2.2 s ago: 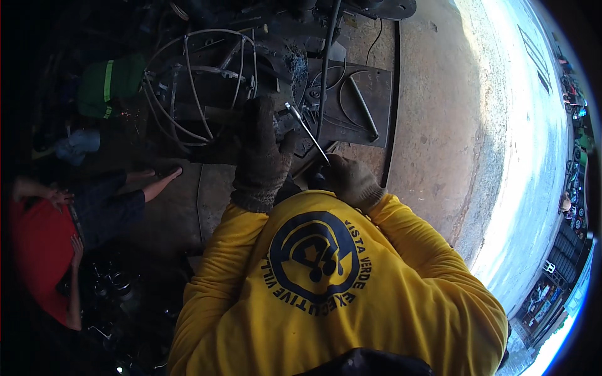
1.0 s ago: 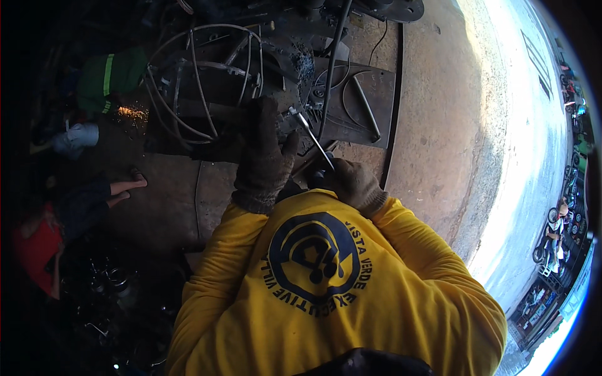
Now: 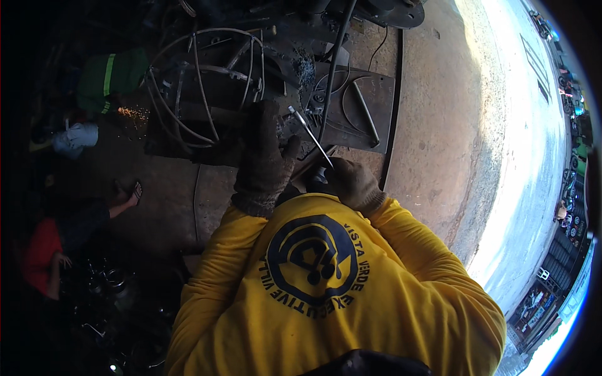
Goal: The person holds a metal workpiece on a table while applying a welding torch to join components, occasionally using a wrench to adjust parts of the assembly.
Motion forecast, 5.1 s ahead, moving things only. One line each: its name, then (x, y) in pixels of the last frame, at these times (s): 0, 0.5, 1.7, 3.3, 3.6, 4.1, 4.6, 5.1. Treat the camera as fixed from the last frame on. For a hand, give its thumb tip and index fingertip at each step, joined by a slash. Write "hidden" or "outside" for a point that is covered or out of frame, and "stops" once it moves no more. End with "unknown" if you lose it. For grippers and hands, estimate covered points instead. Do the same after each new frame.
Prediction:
metal wrench: (310, 135) (319, 148) hidden hidden hidden hidden hidden hidden
welding electrode holder with rod: hidden hidden hidden (486, 37) (467, 171) (391, 227) (376, 218) (373, 215)
square metal tube workpiece: (285, 120) (287, 120) (288, 123) (285, 127) (277, 131) (283, 128) (275, 132) (275, 132)
left hand: (297, 140)/(273, 104) (296, 139)/(273, 103) (292, 143)/(275, 109) (291, 147)/(273, 101) (292, 151)/(277, 103) (301, 152)/(289, 102) (292, 153)/(273, 109) (292, 152)/(273, 108)
right hand: (326, 179)/(324, 163) (324, 181)/(323, 166) (263, 35)/(266, 26) unknown

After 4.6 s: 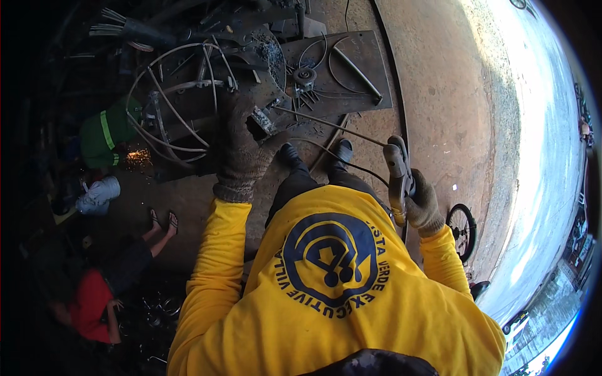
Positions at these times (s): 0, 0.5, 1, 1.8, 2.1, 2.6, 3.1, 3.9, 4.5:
left hand: (287, 136)/(250, 101) (286, 135)/(250, 100) (284, 135)/(251, 99) (289, 137)/(250, 100) (283, 123)/(254, 96) (293, 128)/(257, 88) (285, 131)/(262, 99) (292, 130)/(253, 90) (278, 120)/(250, 92)

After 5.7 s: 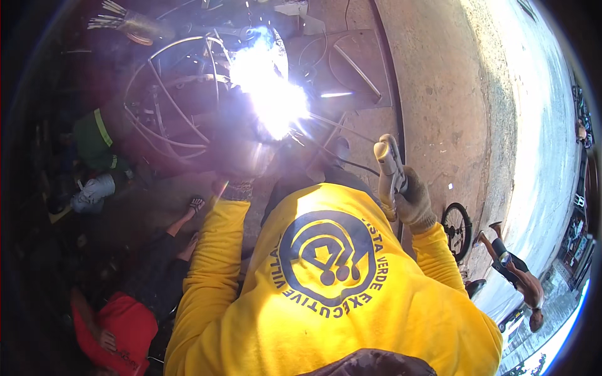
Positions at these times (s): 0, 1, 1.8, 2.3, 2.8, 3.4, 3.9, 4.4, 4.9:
metal wrench: hidden hidden (236, 1) (236, 1) (240, 12) outside (322, 98) (312, 95) (325, 95)
welding electrode holder with rod: (388, 174) outside hidden hidden hidden hidden hidden hidden hidden
left hand: (279, 128)/(253, 96) (299, 103)/(275, 66) (300, 104)/(278, 64) (303, 107)/(279, 69) (301, 108)/(278, 69) (305, 108)/(279, 67) (305, 104)/(276, 66) (301, 104)/(277, 67) (301, 105)/(279, 70)

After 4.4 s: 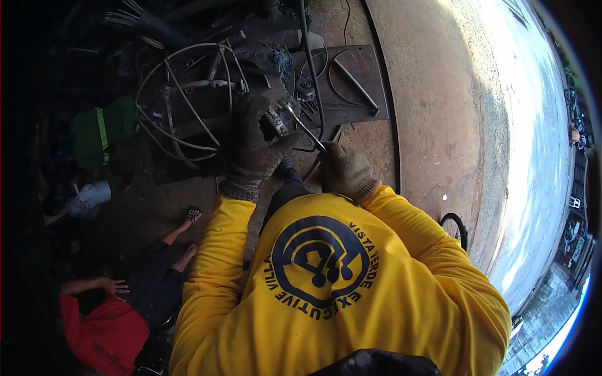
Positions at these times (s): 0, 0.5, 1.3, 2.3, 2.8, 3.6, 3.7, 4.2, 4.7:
metal wrench: (304, 128) (317, 128) (309, 125) (316, 121) (315, 130) (309, 127) (313, 129) (305, 126) (308, 128)

